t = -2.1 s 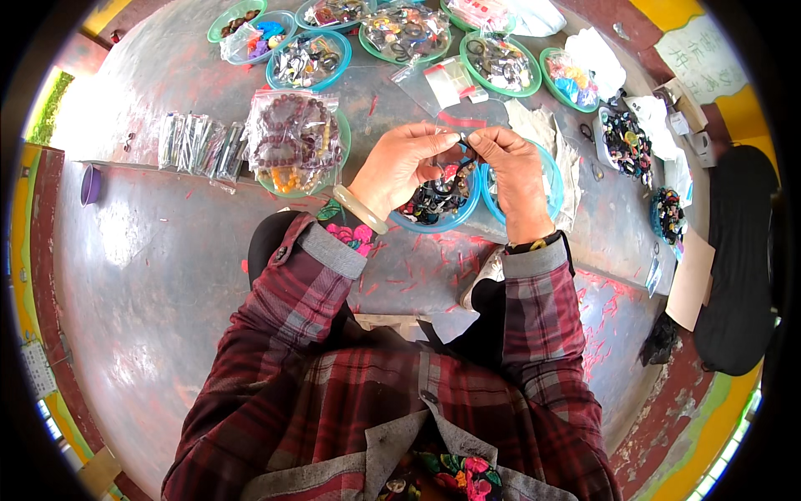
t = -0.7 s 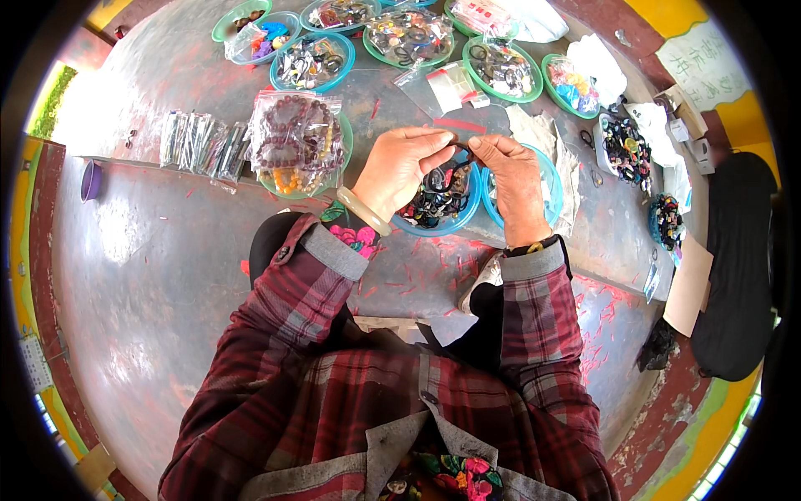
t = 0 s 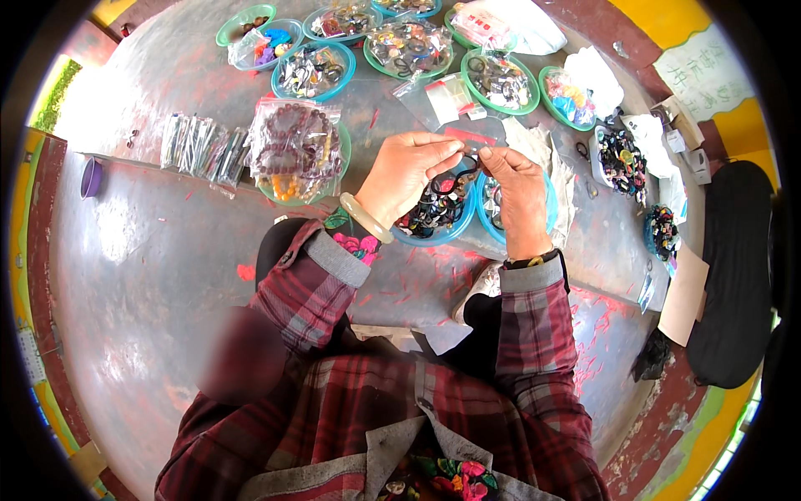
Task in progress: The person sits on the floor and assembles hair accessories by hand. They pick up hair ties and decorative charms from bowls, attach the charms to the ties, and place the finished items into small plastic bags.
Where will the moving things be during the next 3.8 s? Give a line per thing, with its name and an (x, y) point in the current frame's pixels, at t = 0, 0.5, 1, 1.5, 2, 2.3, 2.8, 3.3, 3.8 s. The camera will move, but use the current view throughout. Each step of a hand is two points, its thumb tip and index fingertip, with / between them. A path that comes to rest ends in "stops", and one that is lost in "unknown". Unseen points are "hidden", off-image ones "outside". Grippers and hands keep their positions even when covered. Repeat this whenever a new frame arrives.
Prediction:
left hand: (447, 143)/(457, 142) (445, 140)/(456, 140) (444, 139)/(455, 139) (456, 155)/(463, 146) (449, 166)/(461, 155) stops
right hand: (485, 151)/(479, 154) (484, 153)/(478, 156) (491, 149)/(493, 141) (473, 158)/(474, 150) (469, 164)/(470, 165) (471, 164)/(471, 166) (467, 165)/(468, 161) (475, 164)/(477, 165) (467, 164)/(472, 158)

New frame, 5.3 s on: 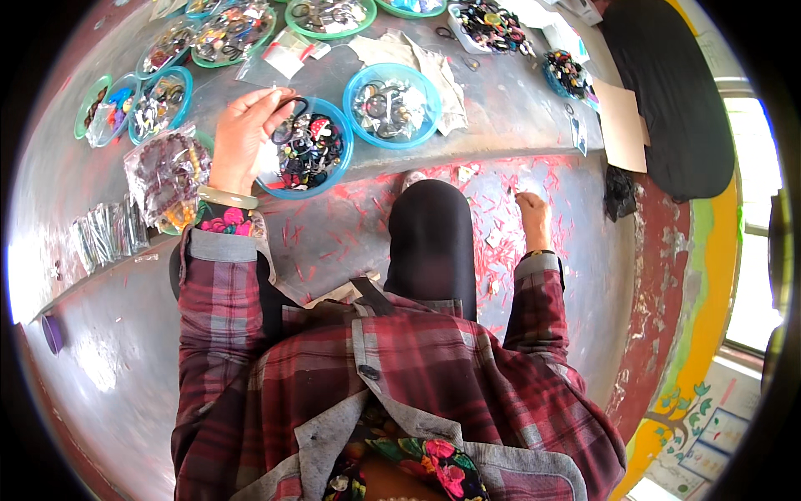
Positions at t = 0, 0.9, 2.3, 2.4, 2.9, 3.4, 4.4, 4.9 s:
black hair tie with charm in a small clear bag: (288, 120) (286, 124) (296, 100) (298, 103) (299, 106) (301, 109) (302, 129) (302, 123)
right hand: (519, 198)/(517, 194) (532, 243)/(533, 229) (309, 80)/(307, 79) (309, 81)/(309, 80) (308, 91)/(303, 85) (308, 90)/(303, 85) (315, 97)/(302, 95) (312, 99)/(300, 95)

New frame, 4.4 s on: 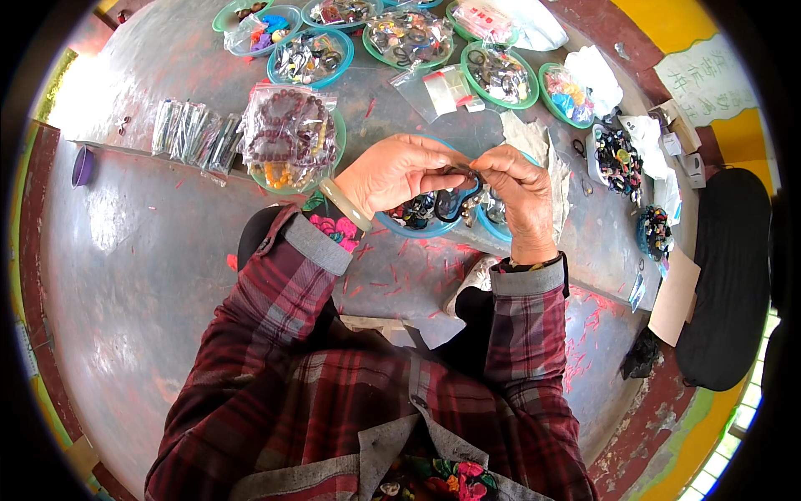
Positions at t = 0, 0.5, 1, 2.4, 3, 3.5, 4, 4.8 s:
black hair tie with charm in a small clear bag: (458, 193) (459, 185) (454, 175) (444, 169) (460, 185) (462, 184) (453, 136) (450, 182)
left hand: (444, 153)/(464, 160) (449, 152)/(463, 158) (450, 148)/(459, 153) (447, 150)/(454, 152) (457, 157)/(463, 161) (454, 148)/(459, 155) (418, 117)/(429, 120) (452, 155)/(456, 157)
right hand: (483, 172)/(476, 165) (479, 171)/(474, 162) (493, 150)/(484, 145) (505, 157)/(506, 153) (474, 162)/(478, 165) (493, 153)/(492, 154) (473, 151)/(470, 154) (468, 173)/(467, 171)

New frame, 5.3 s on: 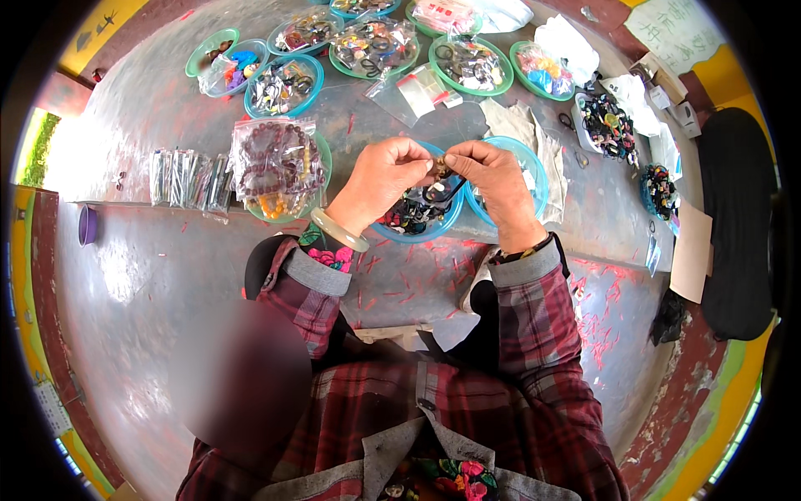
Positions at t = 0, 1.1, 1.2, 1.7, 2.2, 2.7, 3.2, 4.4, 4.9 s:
left hand: (427, 163)/(432, 161) (423, 155)/(430, 154) (420, 151)/(427, 151) (422, 154)/(423, 156) (433, 166)/(433, 162) (436, 172)/(440, 165) (424, 153)/(429, 154) (442, 178)/(443, 177) (445, 174)/(445, 172)
right hand: (449, 160)/(446, 160) (457, 145)/(447, 156) (457, 144)/(447, 158) (442, 155)/(437, 162) (455, 151)/(455, 153) (457, 149)/(458, 149) (461, 144)/(459, 147) (452, 150)/(446, 152) (461, 144)/(452, 146)

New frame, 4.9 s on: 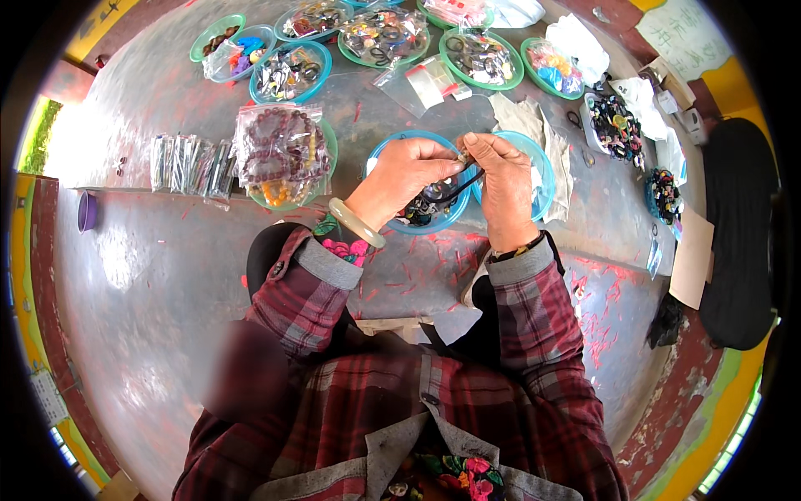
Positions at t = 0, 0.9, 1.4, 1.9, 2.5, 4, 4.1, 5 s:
black hair tie with charm in a small clear bag: (459, 178) (455, 129) (446, 129) (455, 130) (441, 119) (445, 157) stops
left hand: (456, 166)/(455, 165) (427, 124)/(419, 116) (443, 149)/(452, 141) (448, 153)/(457, 139) (442, 141)/(449, 134) (439, 140)/(445, 150) stops
right hand: (473, 137)/(464, 138) (486, 129)/(471, 126) (483, 130)/(463, 127) (498, 128)/(470, 123) (473, 136)/(460, 137) (471, 137)/(455, 132) (472, 137)/(459, 132) (497, 127)/(485, 130)

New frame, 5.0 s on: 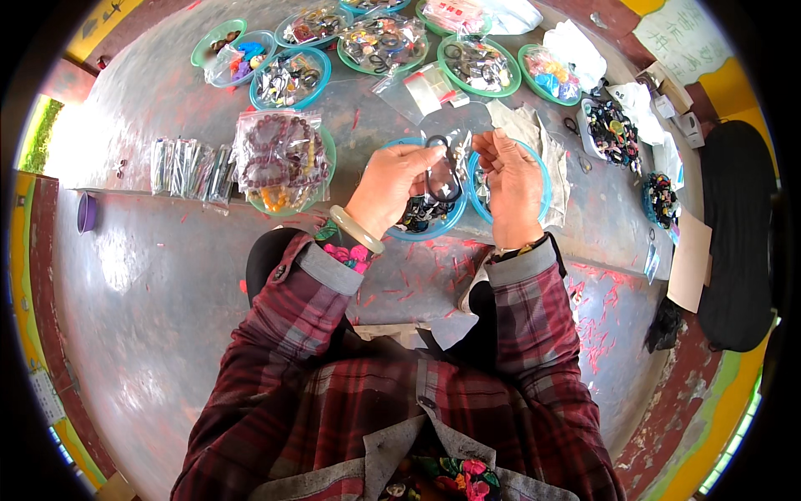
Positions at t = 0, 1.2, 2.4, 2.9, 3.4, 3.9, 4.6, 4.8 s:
black hair tie with charm in a small clear bag: (443, 167) (434, 155) (414, 138) (438, 141) (543, 164) (522, 189) (479, 200) (479, 200)
left hand: (439, 146)/(445, 161) (427, 138)/(433, 150) (412, 127)/(425, 129) (393, 125)/(408, 124) (391, 123)/(407, 127) (401, 131)/(417, 132) (303, 96)/(320, 96) (307, 100)/(325, 100)
right hand: (493, 134)/(481, 137) (461, 147)/(459, 148) (456, 150)/(453, 155) (453, 154)/(453, 155) (551, 163)/(550, 163) (541, 192)/(542, 190) (440, 174)/(448, 176) (383, 206)/(392, 205)

